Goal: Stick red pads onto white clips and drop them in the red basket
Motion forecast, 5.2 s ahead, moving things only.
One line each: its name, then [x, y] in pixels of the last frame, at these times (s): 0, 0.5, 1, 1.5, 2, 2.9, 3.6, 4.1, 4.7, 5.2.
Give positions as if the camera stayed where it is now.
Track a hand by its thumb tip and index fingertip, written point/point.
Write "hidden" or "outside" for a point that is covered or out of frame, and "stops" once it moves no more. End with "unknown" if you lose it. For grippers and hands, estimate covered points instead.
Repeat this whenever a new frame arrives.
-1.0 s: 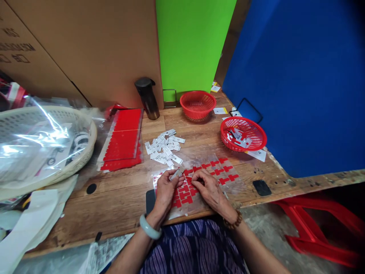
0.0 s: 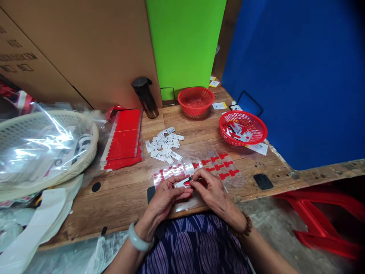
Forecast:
right hand: [193, 182]/[194, 184] [194, 181]/[194, 184] [194, 181]/[194, 184] [194, 181]/[193, 184] [194, 182]/[193, 186] [194, 181]/[193, 183] [193, 180]/[191, 183] [199, 174]/[195, 168] [187, 183]/[189, 184] [184, 185]/[188, 185]

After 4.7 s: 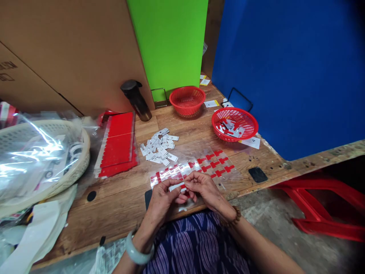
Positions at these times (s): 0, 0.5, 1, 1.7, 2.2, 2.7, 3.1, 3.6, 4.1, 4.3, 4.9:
white clip: hidden hidden [171, 157] [171, 155] [176, 163] [180, 184] [183, 185] [169, 182] [176, 180] stops
left hand: [186, 186]/[182, 182] [183, 185]/[181, 181] [178, 181]/[175, 176] [177, 180]/[175, 177] [176, 173]/[176, 170] [185, 184]/[186, 188] [188, 187]/[188, 190] [175, 180]/[173, 180] [181, 179]/[177, 177] [181, 180]/[177, 177] [180, 178]/[178, 173]
right hand: [184, 183]/[185, 184] [180, 186]/[184, 185] [198, 144]/[199, 139] [177, 159]/[174, 154] [176, 166]/[180, 168] [185, 177]/[181, 174] [187, 181]/[186, 179] [200, 175]/[197, 175] [197, 179]/[194, 181] [196, 180]/[192, 180] [196, 182]/[194, 185]

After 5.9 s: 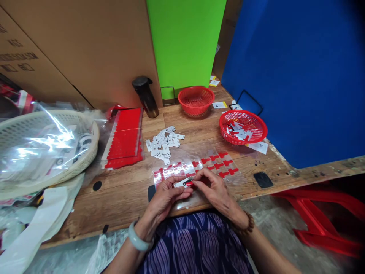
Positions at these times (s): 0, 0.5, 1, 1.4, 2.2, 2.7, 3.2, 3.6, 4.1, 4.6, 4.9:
white clip: [181, 183] [183, 184] [183, 183] [183, 184] [182, 183] [182, 184] [183, 184] [181, 182] [181, 184] [191, 162] hidden
red adhesive pad: [189, 183] [188, 184] [188, 184] [188, 184] [188, 184] [188, 183] [189, 184] [189, 182] [188, 184] [197, 163] hidden
left hand: [187, 189]/[185, 178] [188, 189]/[187, 179] [189, 189]/[187, 179] [191, 190]/[187, 179] [190, 186]/[186, 180] [190, 186]/[185, 180] [190, 186]/[186, 180] [187, 186]/[185, 178] [188, 186]/[184, 180] [182, 177]/[180, 174] [178, 176]/[175, 172]
right hand: [195, 181]/[197, 183] [195, 182]/[196, 184] [195, 182]/[195, 184] [195, 182]/[195, 184] [196, 182]/[194, 185] [196, 181]/[194, 183] [196, 181]/[195, 183] [197, 177]/[195, 169] [189, 177]/[189, 182] [201, 162]/[204, 162] [208, 133]/[207, 134]

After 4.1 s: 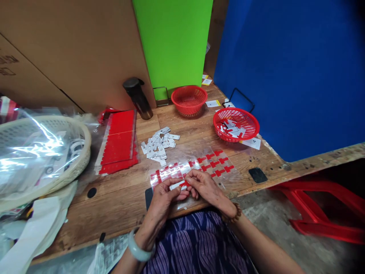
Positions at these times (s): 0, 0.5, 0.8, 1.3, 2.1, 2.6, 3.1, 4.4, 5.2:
white clip: [177, 185] [187, 162] hidden hidden hidden hidden hidden hidden hidden
red adhesive pad: [185, 184] [193, 163] hidden hidden hidden hidden hidden hidden hidden
white clip: hidden hidden [170, 137] [172, 137] [170, 168] [180, 181] [179, 182] [157, 170] [158, 170]
left hand: [185, 186]/[181, 180] [179, 178]/[177, 174] [174, 177]/[172, 173] [173, 177]/[171, 175] [173, 171]/[175, 169] [182, 180]/[184, 181] [183, 184]/[184, 186] [162, 171]/[160, 170] [162, 172]/[160, 169]
right hand: [185, 177]/[185, 183] [197, 161]/[199, 162] [202, 133]/[201, 133] [176, 139]/[176, 138] [175, 183]/[169, 179] [187, 177]/[182, 171] [188, 176]/[182, 172] [179, 165]/[175, 168] [177, 167]/[176, 170]

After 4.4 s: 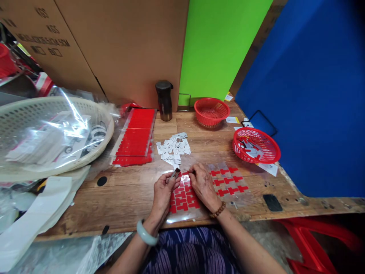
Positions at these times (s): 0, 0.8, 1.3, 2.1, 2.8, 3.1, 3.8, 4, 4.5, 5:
white clip: [174, 174] [174, 174] [176, 180] [189, 192] stops
red adhesive pad: hidden [189, 179] [191, 179] [193, 193] [194, 192] [193, 193] [192, 191] stops
left hand: [178, 176]/[175, 174] [176, 177]/[174, 174] [180, 183]/[177, 177] [193, 199]/[192, 186] [194, 199]/[193, 186] [193, 198]/[192, 186] [194, 192]/[190, 184] [193, 191]/[189, 184] [194, 194]/[189, 186] [195, 194]/[190, 187]
right hand: [194, 174]/[190, 175] [192, 175]/[190, 178] [196, 179]/[197, 181] [201, 192]/[200, 195] [201, 192]/[201, 194] [201, 192]/[201, 194] [198, 193]/[199, 197] [199, 192]/[198, 196] [199, 188]/[198, 191] [200, 191]/[197, 191]

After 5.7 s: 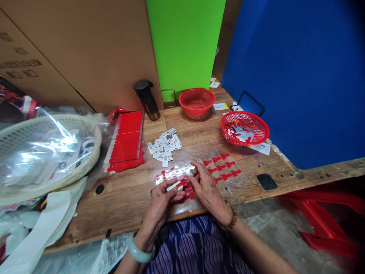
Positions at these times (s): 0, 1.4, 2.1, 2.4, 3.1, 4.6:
white clip: [174, 186] [175, 188] [231, 130] hidden hidden hidden
red adhesive pad: [182, 183] [181, 188] [228, 137] hidden hidden hidden
white clip: hidden hidden hidden hidden [172, 157] [168, 178]
left hand: [182, 188]/[177, 180] [184, 189]/[181, 184] [179, 182]/[176, 175] [178, 184]/[176, 177] [171, 175]/[171, 171] [170, 180]/[170, 181]
right hand: [192, 176]/[189, 166] [182, 185]/[185, 185] [227, 142]/[228, 143] [177, 158]/[177, 159] [174, 159]/[176, 158] [196, 175]/[195, 176]

